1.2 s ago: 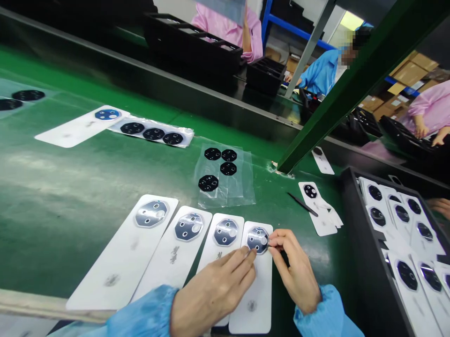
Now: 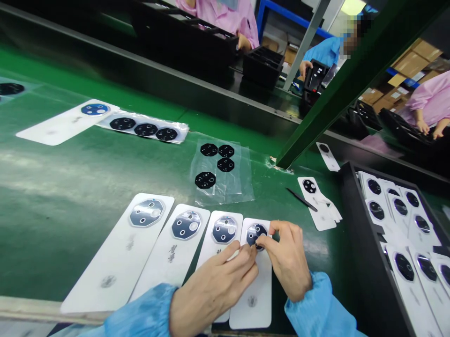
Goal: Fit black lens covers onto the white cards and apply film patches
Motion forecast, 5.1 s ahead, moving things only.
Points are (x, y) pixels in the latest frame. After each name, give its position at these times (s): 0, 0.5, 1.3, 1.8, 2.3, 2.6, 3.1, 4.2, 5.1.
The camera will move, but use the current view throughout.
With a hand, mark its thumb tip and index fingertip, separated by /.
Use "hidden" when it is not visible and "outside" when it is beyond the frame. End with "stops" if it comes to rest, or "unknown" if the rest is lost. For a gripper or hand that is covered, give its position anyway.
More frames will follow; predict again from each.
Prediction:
small clear film patch: (256, 242) (256, 244) (278, 224) (273, 227) (253, 234) (253, 234) (256, 232) (250, 233) (289, 231)
left hand: (246, 268)/(251, 265) (247, 269)/(251, 265) (244, 262)/(250, 264) (236, 252)/(246, 254) (241, 260)/(251, 254) (239, 260)/(249, 254) (239, 260)/(248, 254) (235, 259)/(246, 254) (199, 267)/(212, 263)
right hand: (272, 240)/(258, 245) (270, 240)/(258, 247) (279, 224)/(276, 229) (278, 226)/(276, 234) (262, 236)/(253, 240) (265, 233)/(254, 238) (266, 230)/(255, 238) (263, 228)/(257, 237) (286, 230)/(291, 231)

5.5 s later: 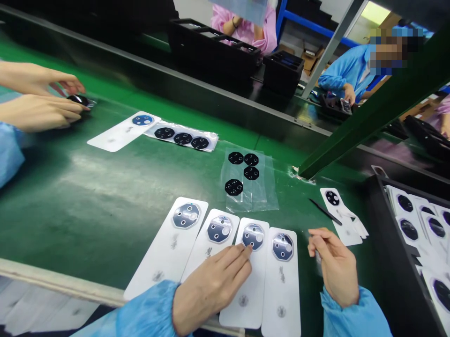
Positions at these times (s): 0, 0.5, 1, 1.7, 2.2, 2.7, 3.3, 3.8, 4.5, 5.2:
small clear film patch: (311, 236) (254, 240) (256, 238) (250, 243) (251, 244) (251, 242) (269, 227) (273, 222) (246, 234) (245, 232)
left hand: (240, 268)/(248, 264) (244, 270)/(251, 263) (244, 268)/(251, 262) (243, 270)/(250, 263) (243, 269)/(250, 262) (242, 269)/(250, 263) (232, 254)/(243, 252) (235, 255)/(245, 253) (238, 256)/(244, 254) (239, 258)/(244, 255)
right hand: (315, 237)/(311, 235) (262, 243)/(254, 246) (262, 239)/(254, 241) (264, 239)/(252, 247) (263, 240)/(252, 249) (263, 234)/(255, 244) (273, 225)/(271, 230) (277, 221)/(273, 222) (258, 228)/(246, 236) (257, 229)/(246, 237)

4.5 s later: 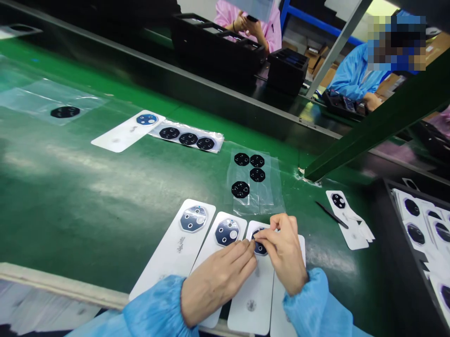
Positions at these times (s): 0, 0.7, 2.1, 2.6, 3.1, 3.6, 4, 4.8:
small clear film patch: (255, 238) (254, 236) (283, 241) (252, 241) (234, 234) (221, 239) (220, 241) (228, 237)
left hand: (248, 260)/(253, 257) (250, 263)/(253, 258) (201, 272)/(218, 264) (197, 267)/(216, 261) (199, 270)/(216, 261) (202, 269)/(218, 259) (202, 269)/(218, 260) (201, 271)/(215, 264)
right hand: (267, 232)/(255, 239) (266, 232)/(255, 240) (281, 244)/(281, 243) (252, 245)/(251, 246) (235, 237)/(234, 233) (232, 237)/(221, 241) (235, 236)/(223, 241) (234, 234)/(228, 240)

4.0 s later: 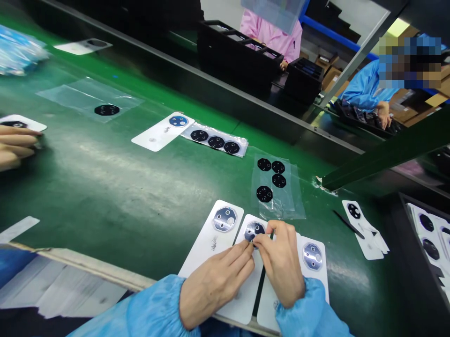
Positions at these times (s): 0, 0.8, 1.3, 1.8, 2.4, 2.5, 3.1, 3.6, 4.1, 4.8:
small clear film patch: (253, 241) (261, 237) (254, 239) (252, 239) (281, 227) (281, 227) (278, 220) (263, 226) (251, 230) (248, 230)
left hand: (247, 265)/(253, 258) (246, 267)/(251, 261) (246, 267)/(252, 259) (247, 268)/(252, 260) (245, 266)/(251, 263) (244, 263)/(249, 261) (241, 253)/(248, 248) stops
right hand: (267, 237)/(256, 241) (267, 236)/(262, 241) (265, 236)/(257, 240) (263, 233)/(254, 240) (280, 230)/(281, 228) (281, 228)/(281, 231) (280, 224)/(280, 218) (265, 228)/(265, 227) (262, 229)/(253, 232) (259, 227)/(250, 233)

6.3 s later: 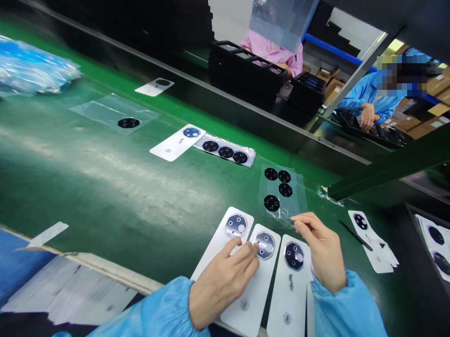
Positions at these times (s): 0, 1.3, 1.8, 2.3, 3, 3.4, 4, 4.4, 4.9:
small clear film patch: (292, 221) (261, 240) (244, 235) (227, 238) (227, 238) (229, 237) (227, 240) (261, 217) (268, 222)
left hand: (250, 263)/(255, 263) (214, 261)/(223, 258) (215, 262)/(223, 259) (215, 261)/(223, 260) (216, 260)/(222, 261) (217, 261)/(222, 263) (218, 262)/(222, 264) (214, 262)/(221, 262) (212, 245)/(220, 247)
right hand: (292, 223)/(288, 225) (261, 239)/(261, 247) (246, 235)/(244, 238) (238, 236)/(227, 240) (240, 232)/(232, 240) (238, 232)/(231, 241) (237, 233)/(230, 243) (267, 216)/(261, 215) (269, 220)/(267, 229)

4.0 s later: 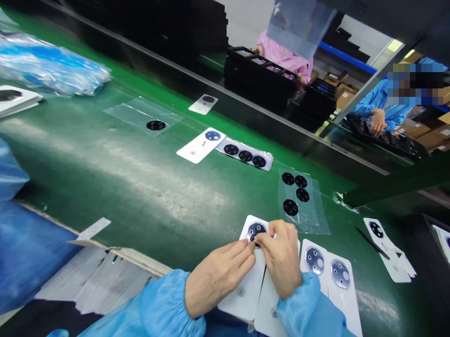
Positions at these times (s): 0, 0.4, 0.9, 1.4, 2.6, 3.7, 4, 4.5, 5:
small clear film patch: (255, 240) (288, 219) (294, 224) (287, 219) (262, 220) (254, 228) (302, 210) hidden hidden
left hand: (252, 260)/(252, 262) (248, 260)/(252, 261) (245, 244)/(250, 246) (242, 241)/(247, 245) (244, 244)/(249, 246) (245, 243)/(249, 247) (244, 242)/(249, 248) (248, 243)/(252, 249) (248, 249)/(253, 252)
right hand: (264, 234)/(257, 243) (294, 218)/(287, 217) (296, 222)/(293, 230) (290, 220)/(290, 216) (263, 220)/(259, 226) (261, 225)/(252, 234) (307, 212)/(303, 215) (342, 229)/(333, 211) (276, 234)/(272, 233)

